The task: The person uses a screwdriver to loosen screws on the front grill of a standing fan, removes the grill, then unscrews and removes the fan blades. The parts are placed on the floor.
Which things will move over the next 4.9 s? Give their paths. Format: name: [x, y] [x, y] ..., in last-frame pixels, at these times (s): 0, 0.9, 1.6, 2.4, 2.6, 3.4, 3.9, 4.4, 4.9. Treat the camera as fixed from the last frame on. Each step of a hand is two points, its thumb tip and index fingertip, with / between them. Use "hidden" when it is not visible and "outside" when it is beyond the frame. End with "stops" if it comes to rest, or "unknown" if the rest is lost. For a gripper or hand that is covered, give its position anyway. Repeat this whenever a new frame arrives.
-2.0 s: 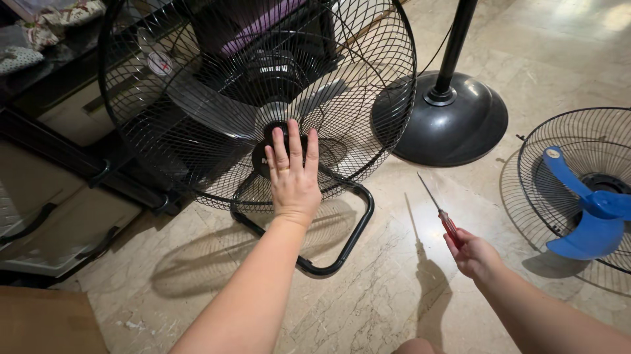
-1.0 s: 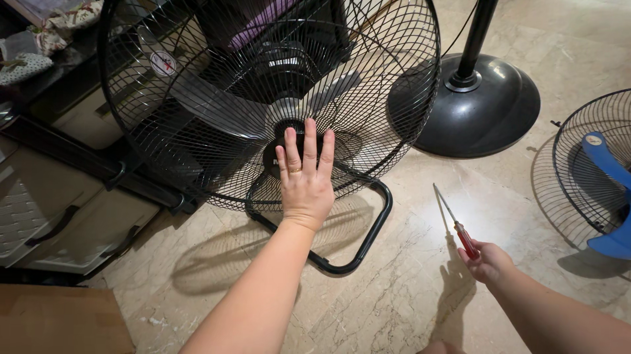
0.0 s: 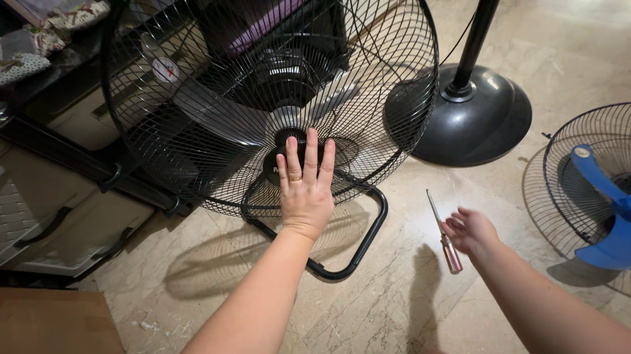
black wire front fan grill: [280, 128] [293, 132] [297, 132] [300, 136] [302, 140] [305, 165] [298, 237] [276, 258] [228, 301]
left hand: [319, 178]/[330, 139] [308, 170]/[271, 129] [273, 113]/[227, 97] [243, 113]/[207, 108] [242, 126]/[212, 121] [145, 164]/[194, 190] [72, 247]/[158, 259] [151, 296]/[180, 311] outside
right hand: [460, 208]/[453, 214] [428, 104]/[418, 113] [421, 102]/[416, 114] [424, 102]/[425, 116] [428, 108]/[429, 120] [421, 125]/[428, 131] [390, 170]/[399, 169] [346, 216]/[357, 204] [301, 259]/[304, 241]

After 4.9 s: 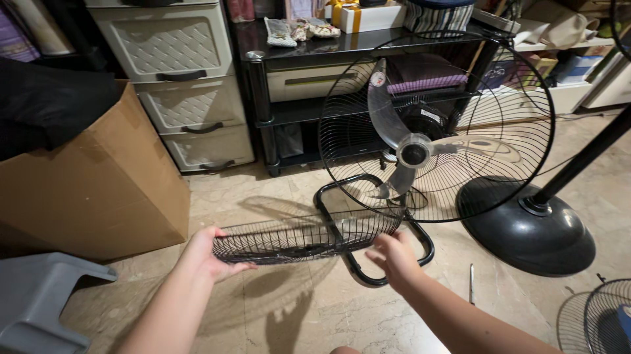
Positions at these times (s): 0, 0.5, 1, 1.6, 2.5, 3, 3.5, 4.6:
black wire front fan grill: [306, 241] [270, 226] [262, 226] [269, 239] [266, 254] stops
left hand: [227, 233]/[240, 234] [210, 253]/[219, 247] [216, 267]/[216, 263] [228, 280]/[222, 277] [203, 324]/[212, 321] [198, 293]/[214, 300] [220, 218]/[246, 215] [387, 158]/[391, 168]
right hand: [377, 241]/[381, 232] [367, 229]/[350, 244] [384, 222]/[346, 231] [377, 203]/[332, 211] [371, 213]/[330, 221] [377, 205]/[335, 211] [402, 190]/[356, 191] [449, 169]/[448, 171]

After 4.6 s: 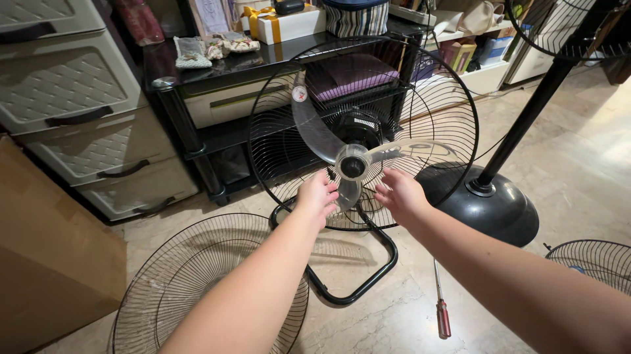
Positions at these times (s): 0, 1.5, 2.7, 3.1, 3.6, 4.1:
left hand: [324, 171]/[331, 179] [364, 174]/[347, 178] [362, 170]/[347, 178] [360, 178]/[343, 179] [359, 180]/[342, 180] [352, 182]/[340, 172]
right hand: [386, 170]/[387, 171] [363, 166]/[363, 167] [363, 166]/[360, 169] [361, 168]/[358, 172] [360, 169]/[359, 173] [359, 167]/[363, 170]

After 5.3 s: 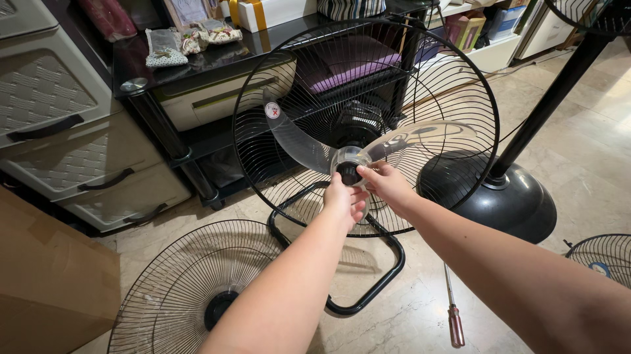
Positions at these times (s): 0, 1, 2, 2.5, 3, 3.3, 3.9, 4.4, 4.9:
black round blade lock nut: [348, 173] [350, 173] [351, 172] [350, 175] [353, 174] [351, 174] [360, 195] [376, 184] [373, 189]
left hand: [335, 173]/[363, 188] [345, 171]/[363, 185] [337, 164]/[362, 175] [314, 173]/[343, 185] [331, 161]/[343, 169] [375, 186]/[363, 176] [348, 178]/[353, 182] [358, 176]/[366, 179] [363, 194]/[367, 187]
right hand: [361, 168]/[362, 170] [383, 151]/[365, 166] [387, 150]/[367, 166] [390, 150]/[366, 165] [392, 149]/[368, 165] [391, 149]/[368, 165] [391, 149]/[368, 165] [393, 149]/[367, 165] [405, 158]/[370, 170]

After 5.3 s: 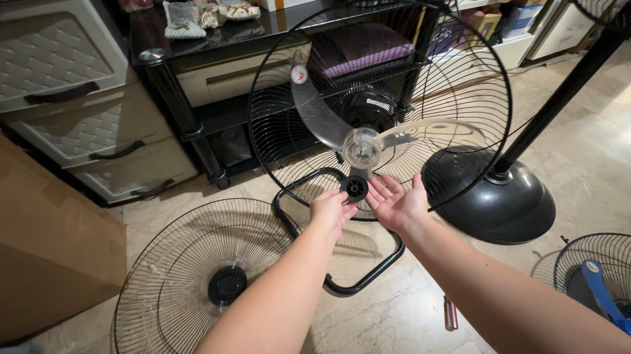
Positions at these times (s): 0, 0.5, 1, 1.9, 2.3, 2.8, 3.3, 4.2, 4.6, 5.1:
black round blade lock nut: [354, 189] [321, 206] [278, 246] [268, 302] [267, 314] [263, 324] [249, 317] hidden hidden hidden
clear plastic three-blade fan propeller: [362, 149] [362, 149] [362, 149] [362, 149] [362, 149] [362, 149] [362, 149] [362, 149] [362, 149] [376, 152]
left hand: [345, 194]/[345, 188] [311, 210]/[312, 209] [269, 253]/[269, 251] [264, 310]/[262, 308] [261, 322]/[259, 319] [251, 331]/[255, 331] [224, 305]/[239, 310] [291, 188]/[305, 194] [347, 172]/[338, 171] [370, 168]/[354, 155]
right hand: [418, 175]/[382, 176] [373, 189]/[340, 194] [343, 200]/[311, 211] [346, 204]/[319, 216] [349, 204]/[321, 216] [355, 204]/[325, 215] [361, 195]/[329, 204] [404, 166]/[376, 174] [395, 163]/[397, 170] [380, 167]/[387, 153]

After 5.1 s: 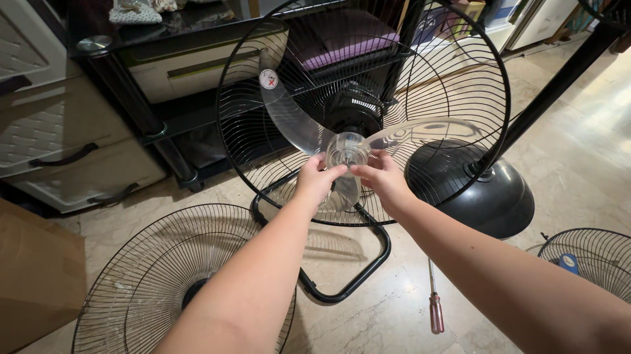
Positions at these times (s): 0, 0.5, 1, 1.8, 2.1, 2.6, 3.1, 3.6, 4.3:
left hand: [344, 168]/[328, 154] [343, 170]/[331, 152] [347, 170]/[331, 154] [343, 170]/[334, 167] [345, 174]/[324, 174] [349, 174]/[332, 144] [351, 174]/[332, 146] [349, 171]/[328, 154] [347, 164]/[337, 169]
right hand: [355, 168]/[363, 152] [352, 168]/[358, 158] [355, 168]/[361, 158] [356, 163]/[361, 153] [356, 161]/[358, 151] [355, 165]/[357, 151] [355, 164]/[357, 147] [349, 162]/[350, 142] [371, 165]/[378, 147]

